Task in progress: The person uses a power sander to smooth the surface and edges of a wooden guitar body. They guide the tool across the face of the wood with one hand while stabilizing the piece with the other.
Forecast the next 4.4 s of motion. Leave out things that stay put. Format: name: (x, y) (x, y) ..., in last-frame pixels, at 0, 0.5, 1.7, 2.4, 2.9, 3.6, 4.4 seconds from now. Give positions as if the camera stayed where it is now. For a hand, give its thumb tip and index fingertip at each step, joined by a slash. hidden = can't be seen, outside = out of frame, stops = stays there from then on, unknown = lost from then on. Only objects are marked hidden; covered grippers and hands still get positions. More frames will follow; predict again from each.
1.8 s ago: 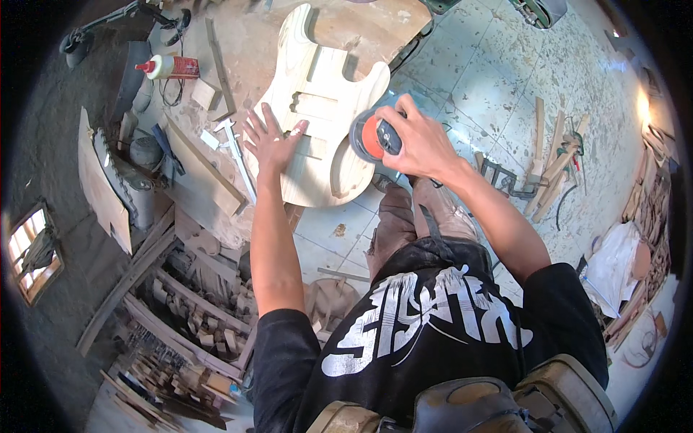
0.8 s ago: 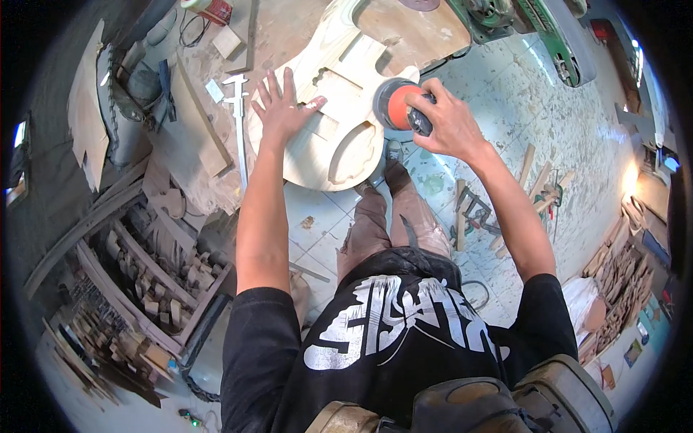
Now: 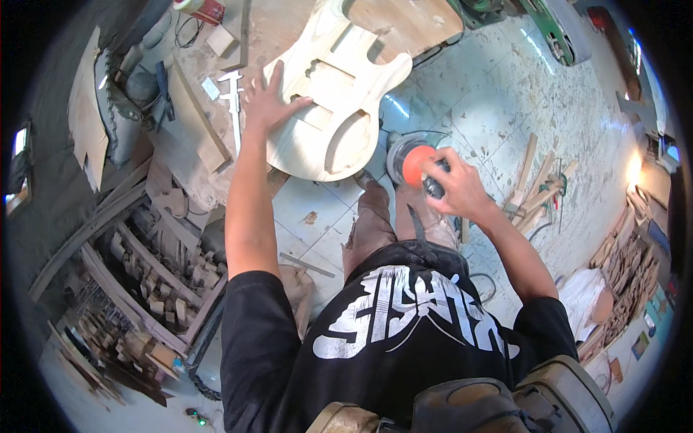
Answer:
orange and black orbital sander: (418, 163) (402, 132) (468, 175) (410, 167) (423, 108) (417, 141) (396, 165)
left hand: (315, 105)/(280, 62) (312, 99)/(280, 60) (305, 104)/(266, 77) (302, 90)/(264, 81) (303, 93)/(265, 84) (305, 89)/(265, 82) (306, 88)/(264, 78)
right hand: (430, 192)/(422, 167) (418, 159)/(408, 133) (469, 195)/(480, 168) (417, 191)/(421, 162) (440, 121)/(439, 88) (426, 162)/(430, 133) (395, 192)/(397, 172)

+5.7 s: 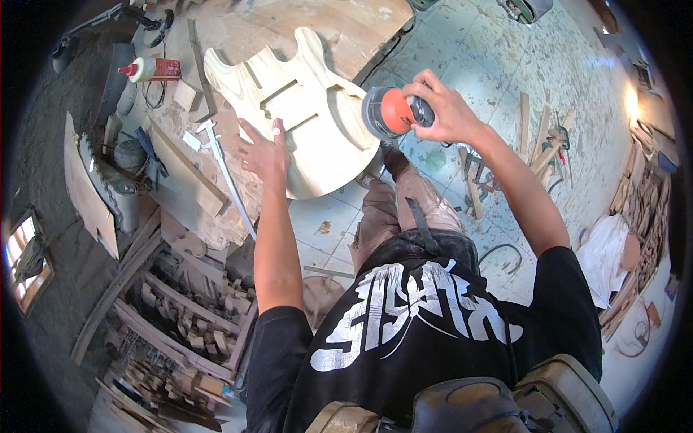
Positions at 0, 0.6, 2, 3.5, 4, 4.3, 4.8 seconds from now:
unfinished wooden guitar body: (295, 113) (295, 113) (295, 113) (293, 118) (282, 125) (284, 125) (296, 118)
orange and black orbital sander: (396, 111) (377, 82) (395, 131) (478, 122) (483, 111) (497, 127) (486, 169)
left hand: (279, 121)/(239, 122) (280, 123)/(239, 123) (278, 120)/(238, 120) (377, 143)/(358, 118) (340, 188)/(334, 160) (286, 171)/(255, 177) (308, 170)/(302, 166)
right hand: (419, 124)/(404, 93) (399, 87)/(376, 57) (414, 150)/(405, 120) (488, 132)/(494, 99) (493, 122)/(497, 89) (506, 137)/(513, 106) (495, 184)/(513, 155)

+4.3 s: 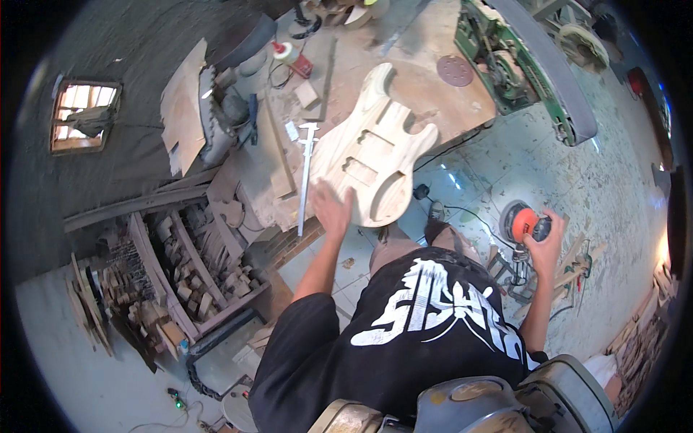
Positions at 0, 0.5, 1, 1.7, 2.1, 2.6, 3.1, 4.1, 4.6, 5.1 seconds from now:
unfinished wooden guitar body: (368, 158) (378, 158) (384, 169) (393, 140) (390, 140) (391, 144) (392, 148) (399, 143) stops
orange and black orbital sander: (525, 224) (504, 253) (499, 257) (512, 264) (508, 257) (502, 256) (503, 262) (447, 198) (432, 190) (428, 192)
left hand: (352, 193)/(325, 186) (367, 203)/(363, 198) (357, 204)/(353, 200) (364, 183)/(335, 163) (348, 181)/(328, 158) (349, 185)/(330, 159) (337, 172)/(327, 144) (369, 116)/(351, 99) stops
right hand: (530, 234)/(543, 211) (507, 267)/(529, 248) (501, 269)/(525, 253) (510, 276)/(536, 262) (509, 270)/(533, 253) (504, 270)/(529, 249) (503, 276)/(528, 257) (452, 209)/(460, 181) (435, 200)/(447, 174) (433, 201)/(445, 176)

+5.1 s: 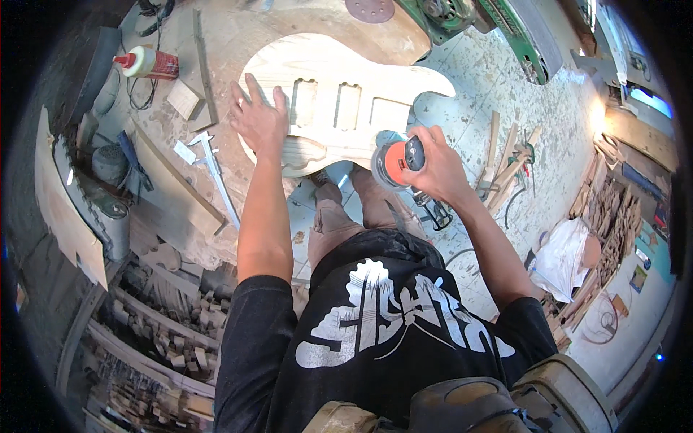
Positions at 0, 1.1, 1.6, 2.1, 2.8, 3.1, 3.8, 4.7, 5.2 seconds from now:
orange and black orbital sander: (397, 161) (401, 160) (393, 161) (399, 164) (408, 164) (408, 165) (407, 167) (427, 166) (391, 163)
right hand: (407, 171)/(411, 137) (409, 169)/(413, 135) (403, 170)/(407, 137) (408, 173)/(411, 140) (416, 170)/(422, 141) (415, 173)/(419, 140) (411, 174)/(418, 143) (433, 174)/(439, 144) (402, 177)/(404, 143)

